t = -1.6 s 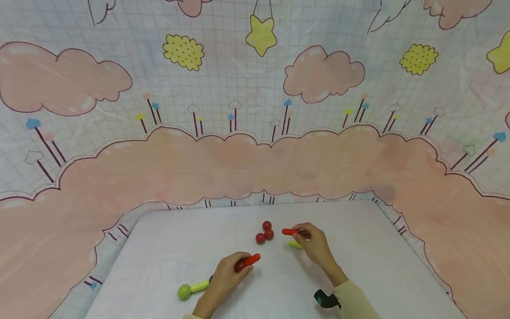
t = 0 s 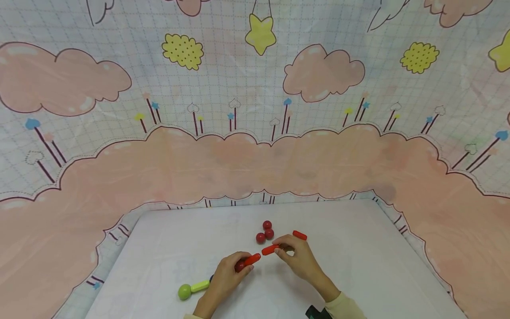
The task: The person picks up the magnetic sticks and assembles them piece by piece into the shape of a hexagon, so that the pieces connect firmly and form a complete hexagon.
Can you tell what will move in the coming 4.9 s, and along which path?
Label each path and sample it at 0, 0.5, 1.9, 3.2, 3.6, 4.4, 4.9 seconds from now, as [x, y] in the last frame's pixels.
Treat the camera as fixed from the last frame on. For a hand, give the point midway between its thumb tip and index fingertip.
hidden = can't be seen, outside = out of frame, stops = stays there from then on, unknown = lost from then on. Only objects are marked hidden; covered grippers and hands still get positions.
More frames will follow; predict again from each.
red magnetic stick: [270, 250] [271, 250] [274, 253] [278, 257] stops
right hand: [267, 247] [267, 248] [274, 253] [266, 231] [262, 231] [269, 225] [265, 235]

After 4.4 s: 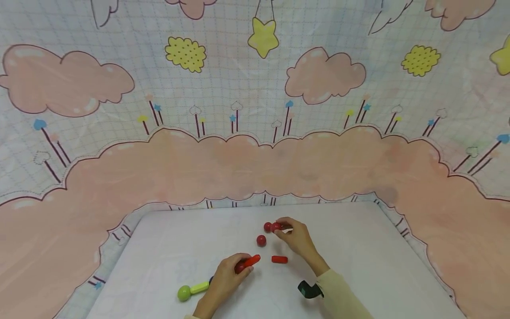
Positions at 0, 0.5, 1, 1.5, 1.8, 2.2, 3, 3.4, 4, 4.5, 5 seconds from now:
magnetic chain of green, blue and red balls and sticks: [240, 267] [241, 266] [241, 267] [242, 267] [242, 267] [242, 267] [214, 283] stops
red magnetic ball: [277, 228] [273, 238] [272, 248] [268, 254] [267, 253] [264, 254] [260, 260] stops
right hand: [270, 227] [266, 237] [266, 247] [261, 253] [260, 253] [259, 253] [264, 253] [271, 253] [274, 258] [276, 258] [277, 254]

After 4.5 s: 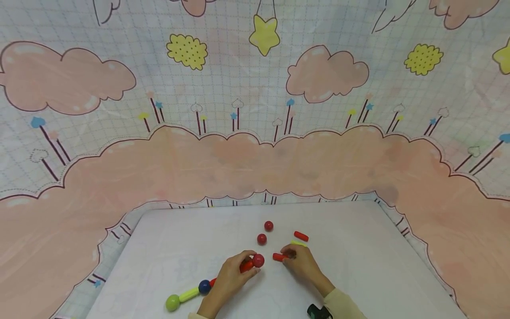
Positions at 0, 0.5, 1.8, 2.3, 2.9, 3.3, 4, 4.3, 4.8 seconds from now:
magnetic chain of green, blue and red balls and sticks: [213, 283] [212, 282] [211, 284] [210, 290] [206, 291] stops
red magnetic stick: [280, 257] [281, 252] [270, 258] [264, 263] [262, 261] stops
red magnetic ball: [258, 261] [258, 260] [256, 261] [251, 266] [248, 266] stops
right hand: [277, 256] [277, 253] [267, 254] [262, 259] [265, 242] [263, 239] [257, 235] [256, 237] [262, 234]

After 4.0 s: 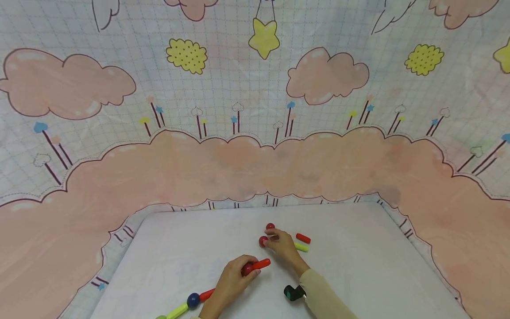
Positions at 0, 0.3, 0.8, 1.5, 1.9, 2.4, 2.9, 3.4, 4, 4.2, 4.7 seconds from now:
red magnetic ball: [264, 241] [264, 241] [269, 238] [274, 243] [277, 254] [276, 258] stops
right hand: [259, 237] [258, 239] [264, 236] [269, 241] [271, 251] [268, 256] [277, 249] [294, 235] [302, 236] stops

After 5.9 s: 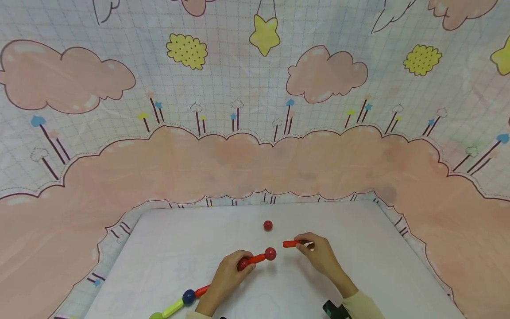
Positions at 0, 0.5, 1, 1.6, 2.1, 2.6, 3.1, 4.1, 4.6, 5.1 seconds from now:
magnetic chain of green, blue and red balls and sticks: [202, 291] [202, 290] [204, 289] [228, 282] [223, 282] [221, 265] [217, 265] [218, 260] [216, 267] [214, 273]
red magnetic stick: [257, 259] [256, 258] [259, 255] [264, 254] [268, 252] [269, 250] [267, 250] [262, 247] [258, 247] [252, 246]
red magnetic ball: [242, 263] [243, 263] [245, 260] [251, 261] [256, 259] [256, 254] [254, 253] [248, 247] [245, 248] [240, 247]
red magnetic ball: [270, 253] [270, 253] [272, 249] [276, 247] [280, 245] [280, 247] [279, 247] [275, 247] [270, 246] [265, 245]
red magnetic stick: [290, 244] [284, 248] [284, 246] [288, 241] [293, 241] [292, 243] [291, 245] [286, 247] [282, 244] [276, 243]
left hand: [249, 261] [249, 260] [251, 258] [232, 262] [219, 282] [218, 268] [207, 272] [212, 262] [213, 256] [222, 255]
right hand: [290, 242] [283, 247] [281, 245] [284, 241] [288, 240] [289, 243] [287, 246] [282, 247] [278, 245] [273, 244]

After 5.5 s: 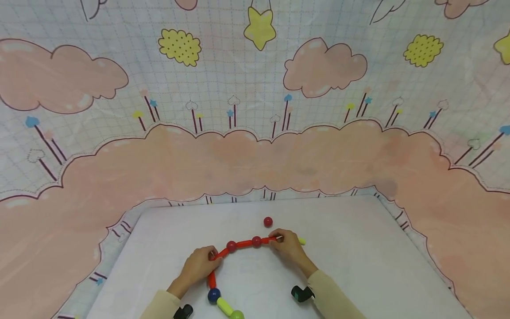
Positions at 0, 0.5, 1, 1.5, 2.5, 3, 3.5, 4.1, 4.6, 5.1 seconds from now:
magnetic chain of green, blue and red balls and sticks: [212, 280] [211, 281] [214, 298] stops
red magnetic ball: [257, 242] [255, 241] [256, 238] [252, 238] [249, 237] stops
red magnetic stick: [269, 240] [267, 238] [264, 236] [261, 234] [258, 234] stops
left hand: [215, 259] [230, 236] [256, 238] [256, 238] [253, 238] stops
right hand: [264, 240] [263, 238] [261, 235] [263, 229] [262, 222] [265, 221] [272, 218] [271, 223] [264, 228] [265, 228]

